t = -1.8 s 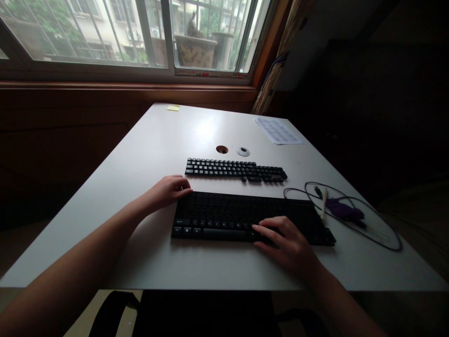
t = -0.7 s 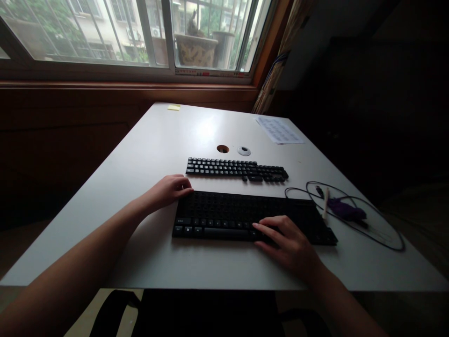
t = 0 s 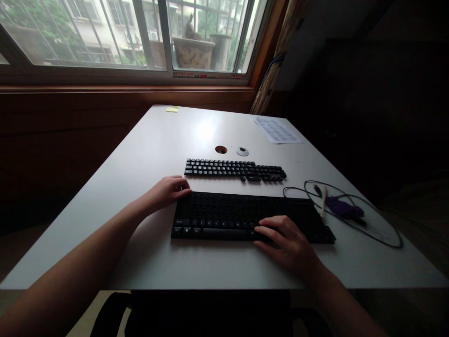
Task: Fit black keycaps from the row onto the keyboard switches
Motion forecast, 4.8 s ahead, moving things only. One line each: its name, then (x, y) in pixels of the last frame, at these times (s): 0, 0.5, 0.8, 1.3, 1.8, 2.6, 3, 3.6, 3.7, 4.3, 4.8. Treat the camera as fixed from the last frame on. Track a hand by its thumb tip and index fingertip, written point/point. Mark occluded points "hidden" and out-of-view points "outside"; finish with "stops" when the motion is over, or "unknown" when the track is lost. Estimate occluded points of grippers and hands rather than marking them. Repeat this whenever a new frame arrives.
small square black keycap: (243, 179) (243, 179) (243, 179) (243, 179) (243, 179) (243, 181) (244, 183) (246, 185) (245, 186) (252, 197) (260, 225)
right hand: (261, 240)/(256, 230) (261, 239)/(256, 228) (261, 240)/(257, 230) (266, 222)/(258, 215) (250, 179)/(246, 177) (246, 182)/(242, 180) (246, 185)/(243, 184) (247, 186)/(244, 185) (247, 187)/(245, 186) (254, 200)/(254, 195) (266, 230)/(260, 224)

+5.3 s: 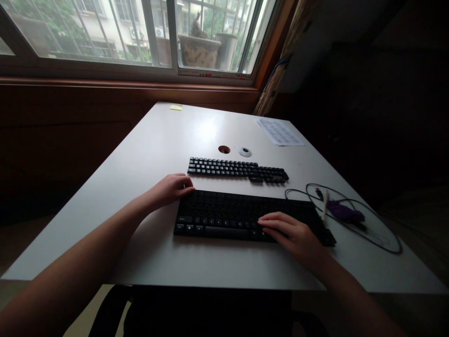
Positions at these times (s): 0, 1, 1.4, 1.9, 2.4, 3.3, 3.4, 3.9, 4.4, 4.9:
left hand: (194, 189)/(192, 192) (194, 189)/(192, 192) (194, 189)/(191, 192) (194, 189)/(192, 192) (194, 189)/(191, 192) (194, 189)/(191, 192) (194, 189)/(191, 192) (195, 189)/(191, 192) (195, 189)/(192, 192) (196, 190)/(183, 194)
right hand: (267, 230)/(259, 226) (265, 229)/(263, 229) (266, 228)/(264, 227) (265, 229)/(263, 229) (267, 232)/(261, 229) (265, 241)/(260, 225) stops

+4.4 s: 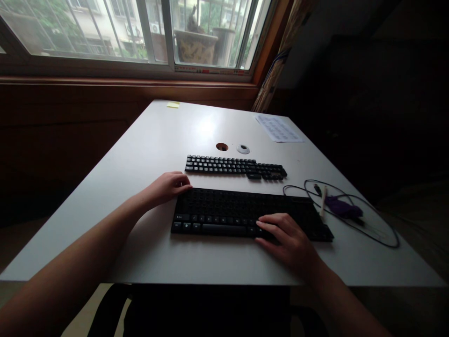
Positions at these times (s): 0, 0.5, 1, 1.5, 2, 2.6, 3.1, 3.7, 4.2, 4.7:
small square black keycap: (259, 224) (260, 223) (266, 230) (270, 235) (271, 235) (265, 232) (261, 230) stops
left hand: (193, 187)/(190, 190) (193, 187)/(180, 192) (195, 173)/(183, 183) (187, 166)/(183, 179) (189, 166)/(186, 180) (194, 177)/(186, 185) (198, 194)/(197, 194) stops
right hand: (261, 238)/(256, 225) (261, 238)/(258, 220) (270, 242)/(269, 232) (270, 243)/(270, 237) (270, 242)/(270, 235) (269, 242)/(266, 232) (265, 242)/(262, 231) stops

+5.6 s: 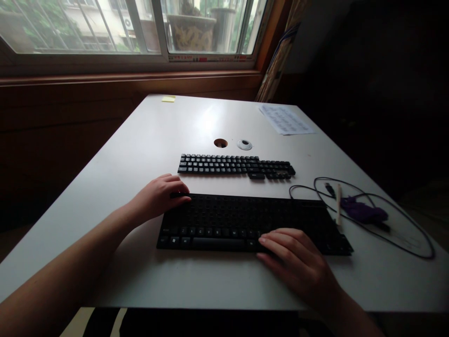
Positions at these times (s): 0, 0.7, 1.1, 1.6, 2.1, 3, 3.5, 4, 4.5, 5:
wide black keycap: (256, 176) (256, 176) (256, 176) (256, 176) (256, 177) (256, 182) (266, 196) (279, 231) (275, 233) (274, 232)
right hand: (266, 253)/(260, 241) (270, 253)/(262, 245) (272, 252)/(264, 243) (282, 214)/(274, 208) (262, 181)/(256, 175) (262, 183)/(258, 177) (270, 197)/(268, 194) (283, 234)/(281, 231) (279, 234)/(277, 233) (279, 234)/(275, 232)

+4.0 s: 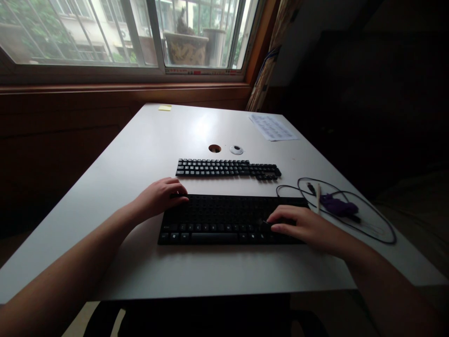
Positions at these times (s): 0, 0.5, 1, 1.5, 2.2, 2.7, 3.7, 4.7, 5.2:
right hand: (271, 227)/(270, 226) (268, 228)/(266, 228) (268, 228)/(265, 227) (269, 229)/(263, 226) (267, 245)/(258, 228) (266, 245)/(257, 229) (263, 244)/(256, 227) (274, 239)/(265, 226) (272, 241)/(263, 228)

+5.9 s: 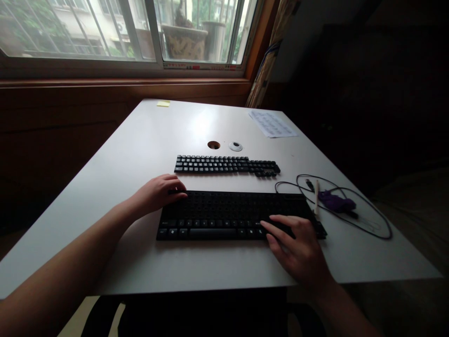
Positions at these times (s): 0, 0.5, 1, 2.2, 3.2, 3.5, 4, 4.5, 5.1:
left hand: (186, 195)/(184, 193) (186, 195)/(184, 193) (187, 195)/(184, 193) (186, 195)/(185, 193) (186, 195)/(184, 193) (187, 195)/(188, 192) (215, 239)/(229, 226) (215, 237)/(226, 218) (214, 237)/(228, 217)
right hand: (271, 234)/(263, 223) (270, 236)/(260, 224) (260, 241)/(252, 222) (262, 239)/(254, 224) (266, 239)/(257, 225) stops

